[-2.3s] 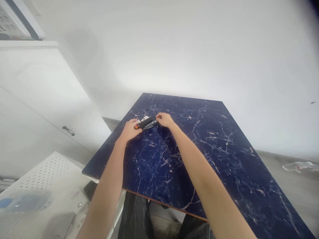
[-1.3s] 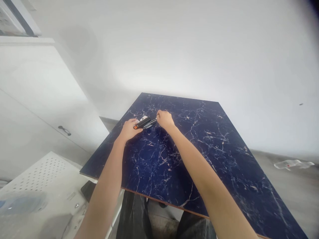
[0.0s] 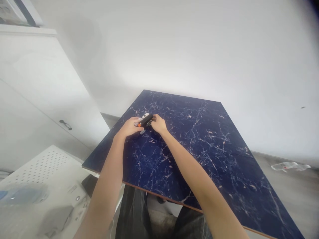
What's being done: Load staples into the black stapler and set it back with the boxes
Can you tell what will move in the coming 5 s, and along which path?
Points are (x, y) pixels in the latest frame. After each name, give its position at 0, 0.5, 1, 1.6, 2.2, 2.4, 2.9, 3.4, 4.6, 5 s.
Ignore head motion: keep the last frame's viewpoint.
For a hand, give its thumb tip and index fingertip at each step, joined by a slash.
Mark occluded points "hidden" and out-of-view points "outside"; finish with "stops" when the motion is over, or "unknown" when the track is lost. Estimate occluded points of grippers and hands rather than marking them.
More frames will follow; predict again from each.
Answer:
black stapler with orange button: (146, 121) (147, 120) (151, 119) (154, 121) (152, 121) (153, 121) (161, 125) (182, 147) (188, 154) (188, 155)
white printed staple box: (146, 115) (146, 115) (146, 115) (146, 115) (146, 116) (147, 116) (153, 120) (171, 138) (177, 143) (177, 143)
red and white staple box: hidden hidden (140, 126) (140, 126) (146, 127) (147, 125) (155, 130) (180, 156) (186, 164) (181, 157)
red and white staple box: (139, 119) (135, 118) (132, 116) (142, 133) (142, 126) (144, 124) (151, 129) hidden (173, 158) (171, 154)
left hand: (143, 129)/(143, 125) (144, 129)/(144, 124) (133, 120)/(134, 115) (144, 133)/(144, 121) (141, 129)/(146, 119) (144, 126)/(148, 116) (152, 131)/(155, 122) (170, 154)/(174, 141) (170, 159)/(172, 160) (188, 171)/(187, 158)
right hand: (153, 123)/(151, 116) (144, 119)/(153, 114) (145, 119)/(155, 110) (151, 122)/(156, 113) (151, 133)/(150, 132) (151, 126)/(153, 118) (159, 133)/(160, 122) (182, 158)/(180, 142) (191, 170)/(190, 156) (207, 165)/(203, 163)

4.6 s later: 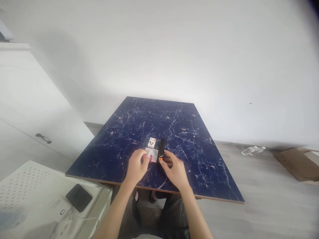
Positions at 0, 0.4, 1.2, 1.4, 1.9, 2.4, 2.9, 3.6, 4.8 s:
red and white staple box: (154, 155) (154, 152) (147, 146) stops
red and white staple box: (149, 154) (148, 151) (140, 145) stops
silver strip of staples: (130, 138) (130, 138) (130, 138) (130, 138) (174, 159) (173, 164) (174, 156) (173, 149) (172, 149)
left hand: (147, 155)/(149, 156) (162, 163)/(161, 153) (149, 154)/(151, 151) (149, 154)/(150, 149) (149, 154)/(151, 149) (149, 155)/(151, 149) (149, 155)/(151, 149) (149, 155)/(151, 149) (149, 156)/(150, 146)
right hand: (163, 161)/(163, 151) (176, 155)/(174, 155) (169, 152)/(166, 148) (176, 150)/(173, 149) (175, 159)/(174, 158) (177, 165)/(174, 166) (177, 158)/(176, 159) (176, 150)/(174, 150) (175, 152)/(174, 151)

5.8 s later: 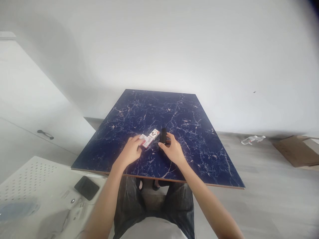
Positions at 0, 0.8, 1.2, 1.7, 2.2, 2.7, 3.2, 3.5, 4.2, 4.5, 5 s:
black stapler with orange button: (163, 137) (163, 137) (164, 137) (163, 138) (167, 134) (191, 125) (209, 124) stops
white printed staple box: (155, 133) (155, 133) (156, 131) (157, 133) (161, 129) (185, 121) (202, 120) stops
red and white staple box: (148, 141) (156, 143) (158, 144) (157, 144) (161, 139) (186, 128) (204, 128) stops
red and white staple box: (143, 138) (152, 145) (154, 144) (154, 144) (158, 139) (183, 128) (189, 128) (192, 129) (201, 129) stops
left hand: (139, 147)/(146, 141) (157, 150)/(160, 140) (152, 132)/(154, 126) (154, 154)/(159, 135) (160, 146)/(164, 135) (184, 133)/(185, 127) (203, 132)/(204, 128) (204, 132)/(206, 127) (160, 134)/(162, 131) stops
right hand: (161, 143)/(165, 133) (162, 144)/(164, 133) (163, 144)/(164, 133) (162, 150)/(165, 131) (169, 146)/(167, 127) (192, 134)/(192, 119) (207, 133)/(212, 121) (207, 133)/(212, 121) (162, 135)/(160, 127) stops

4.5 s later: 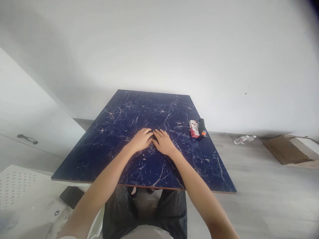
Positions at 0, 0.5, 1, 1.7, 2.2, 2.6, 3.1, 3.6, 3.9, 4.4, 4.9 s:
black stapler with orange button: (202, 127) (202, 127) (202, 127) (202, 127) (201, 123) (175, 120) (130, 118) (114, 124) (114, 123) (115, 123) (111, 124)
white printed staple box: (193, 123) (193, 123) (193, 123) (193, 124) (192, 124) (168, 121) (126, 119) (116, 117) stops
left hand: (152, 139)/(155, 134) (152, 138)/(154, 134) (152, 139)/(154, 134) (152, 137)/(154, 134) (152, 137)/(154, 134) (151, 135)/(154, 130) (120, 127)/(122, 123) (109, 131)/(110, 127) (108, 131)/(108, 127) (107, 131)/(107, 126) (105, 131)/(105, 126)
right hand: (154, 140)/(154, 132) (154, 140)/(153, 132) (154, 140)/(153, 132) (180, 124)/(183, 116) (191, 129)/(193, 123) (166, 124)/(170, 121) (121, 119)/(126, 115) (124, 123)/(121, 117) (123, 123)/(120, 121) (127, 118)/(125, 116) (126, 118)/(126, 116)

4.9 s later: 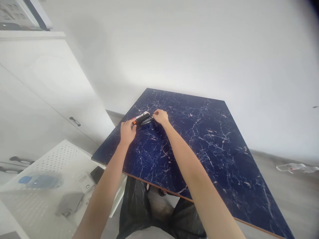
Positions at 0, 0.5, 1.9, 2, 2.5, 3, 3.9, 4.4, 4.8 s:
black stapler with orange button: (143, 119) (142, 119) (142, 120) (143, 120) (147, 117) (151, 115) (157, 119) (177, 139) (187, 152)
white printed staple box: (145, 114) (145, 114) (145, 114) (145, 114) (145, 114) (145, 114) (146, 115) (164, 134) (177, 146)
red and white staple box: (140, 116) (140, 116) (140, 116) (140, 116) (139, 118) (141, 121) (152, 124) (169, 145) (176, 157)
left hand: (135, 125)/(136, 120) (135, 125)/(136, 121) (140, 128)/(139, 121) (141, 128)/(140, 121) (136, 123)/(140, 117) (135, 120)/(135, 121) (152, 127)/(154, 121) (170, 149)/(172, 140) (177, 162)/(181, 150)
right hand: (155, 115)/(154, 114) (152, 115)/(152, 113) (151, 122)/(148, 116) (152, 121)/(149, 114) (142, 122)/(148, 118) (147, 120)/(151, 119) (153, 128)/(156, 123) (175, 150)/(175, 143) (183, 166)/(184, 152)

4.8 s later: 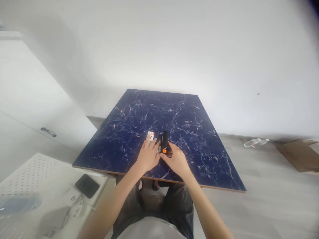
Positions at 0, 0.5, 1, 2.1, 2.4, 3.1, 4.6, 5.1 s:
red and white staple box: (159, 149) (153, 149) (146, 149) stops
left hand: (159, 153)/(161, 142) (164, 153)/(165, 140) (158, 142)/(160, 136) (147, 148)/(150, 139) (146, 147)/(149, 139) (161, 141)/(163, 132) (153, 138)/(157, 132) (153, 138)/(157, 132)
right hand: (163, 155)/(164, 143) (170, 141)/(165, 130) (176, 145)/(176, 144) (163, 148)/(160, 146) (155, 133)/(158, 132) (184, 127)/(182, 128) (174, 140)/(170, 138) (174, 141)/(171, 139)

